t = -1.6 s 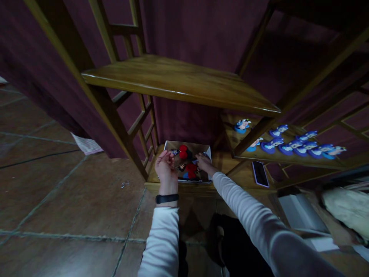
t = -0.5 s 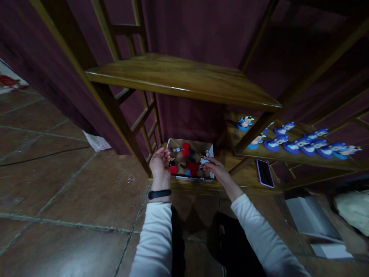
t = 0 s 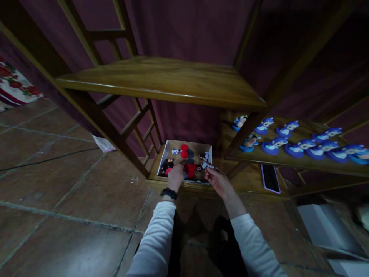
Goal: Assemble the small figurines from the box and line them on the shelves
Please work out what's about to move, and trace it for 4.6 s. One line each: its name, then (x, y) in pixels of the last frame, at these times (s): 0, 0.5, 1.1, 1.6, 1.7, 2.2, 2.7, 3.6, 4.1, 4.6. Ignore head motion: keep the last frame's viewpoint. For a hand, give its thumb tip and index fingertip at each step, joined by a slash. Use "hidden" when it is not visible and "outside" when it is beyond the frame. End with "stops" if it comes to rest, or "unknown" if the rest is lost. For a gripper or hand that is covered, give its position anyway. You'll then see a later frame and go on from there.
left hand: (183, 169)/(182, 168) (186, 171)/(184, 169) (201, 167)/(200, 166) unknown
right hand: (208, 169)/(208, 167) (207, 168)/(206, 167) (203, 167)/(202, 161) (204, 168)/(203, 161) (204, 168)/(202, 162) (203, 170)/(199, 164) (203, 170)/(200, 165) (205, 168)/(205, 162) stops

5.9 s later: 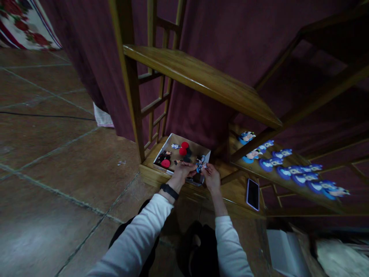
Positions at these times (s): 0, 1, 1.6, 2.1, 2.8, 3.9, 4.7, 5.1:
small white duck figurine: (203, 165) (199, 160) (198, 162) (199, 165) (203, 167) (216, 247) (223, 236) (221, 238)
round blue figurine base: (198, 169) (198, 166) (198, 166) (200, 162) (204, 162) (212, 259) (221, 248) (219, 248)
left hand: (200, 165)/(194, 167) (197, 162)/(194, 163) (196, 163)/(196, 164) (198, 165)/(197, 163) (202, 165)/(200, 163) (213, 256)/(212, 238) (218, 251)/(217, 230) (221, 258)/(218, 232)
right hand: (202, 169)/(203, 164) (203, 166)/(204, 160) (202, 166)/(201, 164) (205, 167)/(203, 163) (207, 167)/(206, 162) (225, 266)/(219, 244) (229, 263)/(225, 241) (229, 255)/(225, 238)

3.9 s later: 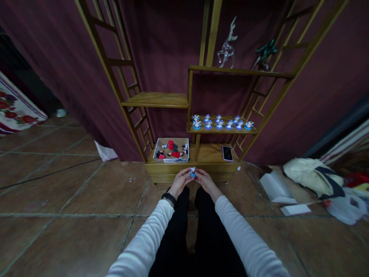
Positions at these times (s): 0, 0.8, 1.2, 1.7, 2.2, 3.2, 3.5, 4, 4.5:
small white duck figurine: (193, 171) (198, 168) (196, 169) (198, 175) (198, 176) (196, 170) stops

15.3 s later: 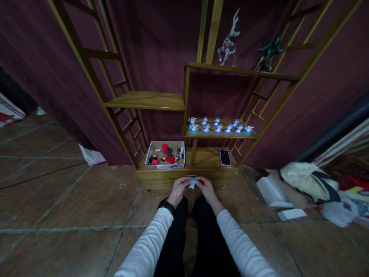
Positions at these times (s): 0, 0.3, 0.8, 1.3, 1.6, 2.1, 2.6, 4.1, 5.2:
small white duck figurine: (193, 185) (194, 179) (193, 178) (192, 179) (191, 179) (190, 179) (190, 178) (193, 182) (193, 184)

